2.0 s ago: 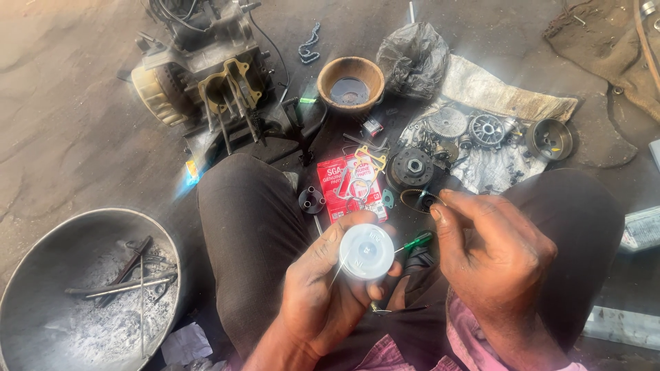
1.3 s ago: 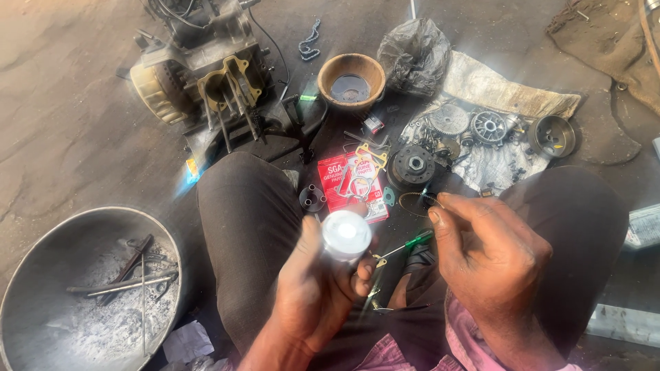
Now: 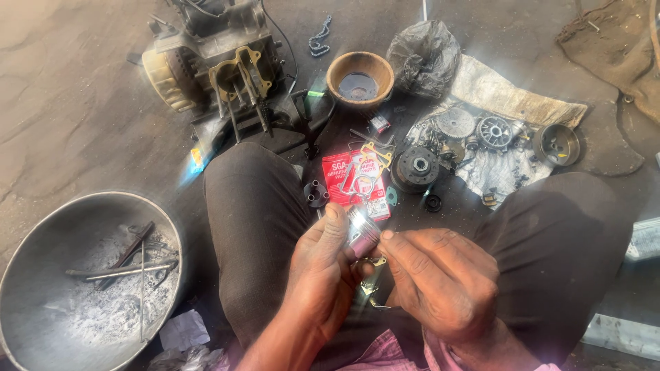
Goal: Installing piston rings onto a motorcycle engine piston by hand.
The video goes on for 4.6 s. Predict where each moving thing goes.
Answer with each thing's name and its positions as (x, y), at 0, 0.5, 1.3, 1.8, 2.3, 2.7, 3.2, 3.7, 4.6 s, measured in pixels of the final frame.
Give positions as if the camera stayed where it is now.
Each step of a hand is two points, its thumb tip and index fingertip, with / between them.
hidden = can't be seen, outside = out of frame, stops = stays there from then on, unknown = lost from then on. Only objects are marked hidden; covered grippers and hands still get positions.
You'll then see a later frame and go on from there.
left hand: (331, 205)/(364, 213) (348, 211)/(369, 200) (357, 219)/(367, 203) (366, 229)/(366, 200) (347, 214)/(377, 219) (343, 211)/(376, 224) (336, 210)/(381, 232) (334, 209)/(376, 223) (389, 254)/(356, 212)
right hand: (385, 243)/(391, 231) (382, 248)/(388, 236) (382, 248)/(394, 238) (381, 246)/(390, 238) (378, 248)/(397, 230) (378, 250)/(400, 238) (381, 256)/(406, 237) (383, 259)/(402, 239) (388, 249)/(388, 238)

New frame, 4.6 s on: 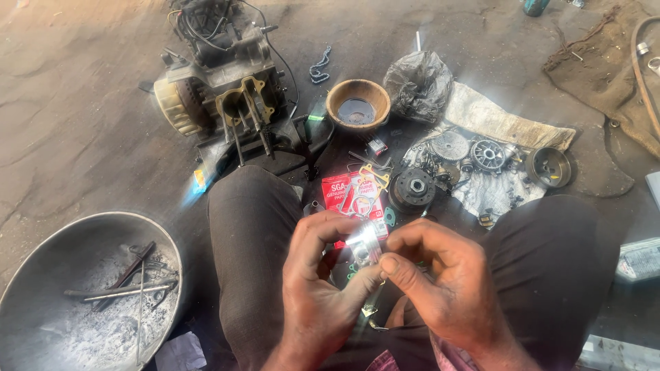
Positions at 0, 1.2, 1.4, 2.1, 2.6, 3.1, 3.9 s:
silver aluminium piston: (364, 244) (370, 250) (371, 254) (374, 266) (375, 275) (378, 257) (380, 253)
thin brass-coloured piston ring: (372, 241) (380, 248) (381, 251) hidden hidden (389, 254) (389, 250)
left hand: (388, 268)/(356, 227) (394, 275)/(363, 225) (396, 280)/(364, 227) (393, 291)/(366, 239) (370, 279)/(370, 256) (397, 285)/(371, 230) (401, 286)/(378, 228)
right hand: (387, 264)/(387, 253) (395, 269)/(387, 222) (392, 274)/(385, 226) (395, 283)/(386, 239) (399, 283)/(386, 246) (399, 283)/(396, 224) (403, 273)/(398, 212)

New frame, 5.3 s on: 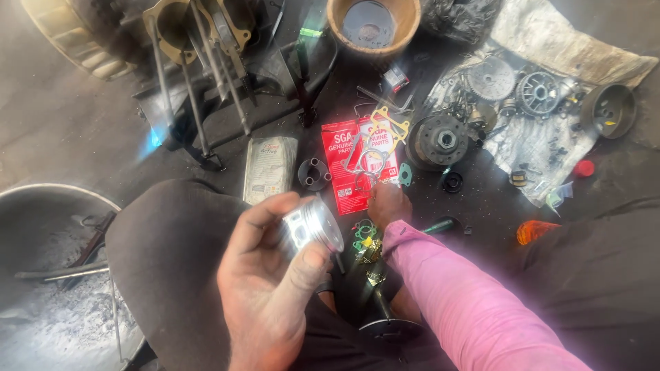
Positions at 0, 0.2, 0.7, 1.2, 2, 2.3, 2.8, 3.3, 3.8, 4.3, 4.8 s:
silver aluminium piston: (311, 229) (314, 226) (311, 231) (308, 260) (354, 356) outside outside (387, 366) outside outside outside
thin dark piston ring: (366, 182) (365, 184) (370, 180) (376, 194) (434, 331) (422, 347) outside (476, 326) outside outside outside
left hand: (320, 251)/(295, 201) (326, 246)/(297, 199) (322, 252)/(298, 205) (313, 277)/(296, 227) (344, 350)/(367, 299) outside (381, 370)/outside outside/(381, 301) outside/(397, 312) outside/(435, 363) outside/(433, 367)
right hand: (369, 201)/(371, 199) (366, 192)/(369, 196) (362, 196)/(366, 197) (374, 180)/(371, 181) (482, 342)/(473, 324) (459, 346)/(456, 331) outside (510, 351)/(524, 329) outside/(554, 363) outside outside

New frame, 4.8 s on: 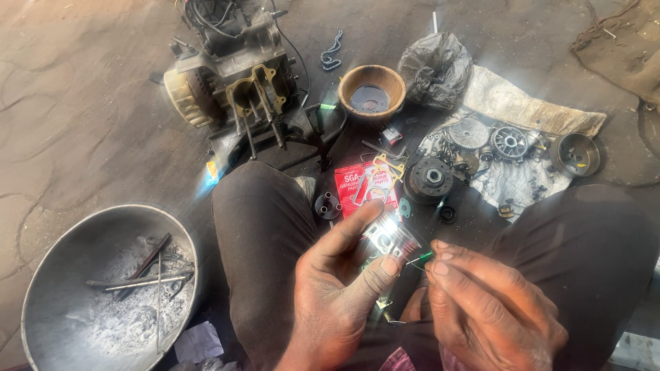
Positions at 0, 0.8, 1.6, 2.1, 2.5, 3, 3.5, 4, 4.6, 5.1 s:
thin dark piston ring: (416, 250) (414, 247) (403, 237) (395, 242) (389, 238) (390, 234) (387, 238) (385, 239) (385, 234) (382, 234)
left hand: (395, 261)/(381, 209) (395, 262)/(386, 209) (388, 260)/(381, 210) (369, 248)/(378, 210) (359, 232)/(387, 216) (364, 230)/(397, 221) (361, 229)/(400, 233) (356, 226)/(390, 215) (360, 229)/(390, 218) (363, 228)/(388, 214)
right hand: (423, 267)/(440, 265) (427, 262)/(443, 260) (422, 257)/(424, 256) (404, 262)/(418, 250) (396, 265)/(411, 254) (393, 254)/(411, 253) (387, 264)/(409, 254) (387, 260)/(404, 249) (395, 260)/(414, 244) (389, 252)/(406, 246)

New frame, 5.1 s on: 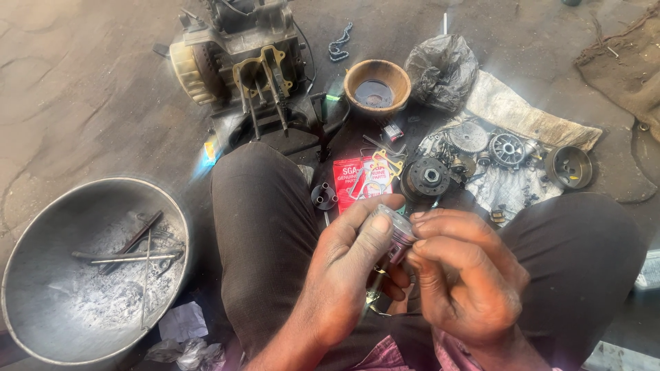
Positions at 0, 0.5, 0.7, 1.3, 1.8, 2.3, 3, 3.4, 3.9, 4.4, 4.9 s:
silver aluminium piston: (394, 235) (386, 229) (391, 235) (390, 233) (386, 230) (388, 231) (370, 241) (378, 239) (369, 240) (373, 246) (377, 249)
thin dark piston ring: (399, 225) (396, 222) (398, 227) (399, 226) (395, 225) (399, 224) (384, 237) (388, 235) (381, 237) (386, 246) (391, 248)
left hand: (381, 217)/(403, 207) (394, 223)/(408, 209) (383, 214)/(414, 223) (383, 233)/(401, 202) (382, 225)/(396, 202) (360, 208)/(397, 207) (334, 199)/(390, 232) (356, 212)/(383, 221) (337, 204)/(380, 235) (344, 208)/(389, 234) (350, 208)/(396, 233)
right hand: (408, 243)/(425, 238) (408, 237)/(423, 234) (411, 256)/(425, 228) (403, 265)/(427, 226) (392, 254)/(417, 227) (415, 242)/(422, 235) (404, 258)/(408, 226) (400, 257)/(411, 228) (400, 258)/(408, 224) (385, 271)/(390, 219) (387, 266)/(397, 223)

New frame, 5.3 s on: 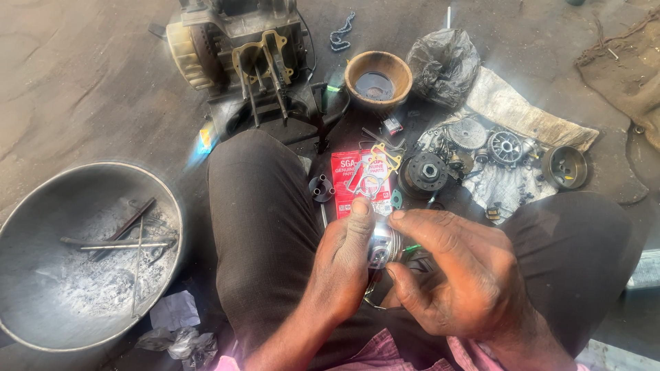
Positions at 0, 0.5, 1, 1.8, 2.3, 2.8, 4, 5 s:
silver aluminium piston: (383, 244) (385, 245) (384, 246) (386, 245) (381, 244) (382, 245) (388, 245) (401, 241)
thin dark piston ring: (397, 244) (398, 246) (397, 247) (399, 245) (392, 247) (395, 249) (403, 244) (417, 237)
left hand: (357, 202)/(399, 236) (360, 204)/(396, 235) (362, 206)/(391, 240) (353, 200)/(396, 236) (348, 195)/(392, 226) (348, 194)/(393, 222) (358, 202)/(383, 250) (426, 268)/(416, 217)
right hand: (391, 261)/(404, 220) (394, 263)/(405, 220) (393, 265)/(404, 221) (392, 269)/(394, 212) (390, 276)/(380, 228) (388, 273)/(384, 232) (410, 252)/(399, 217) (427, 249)/(421, 212)

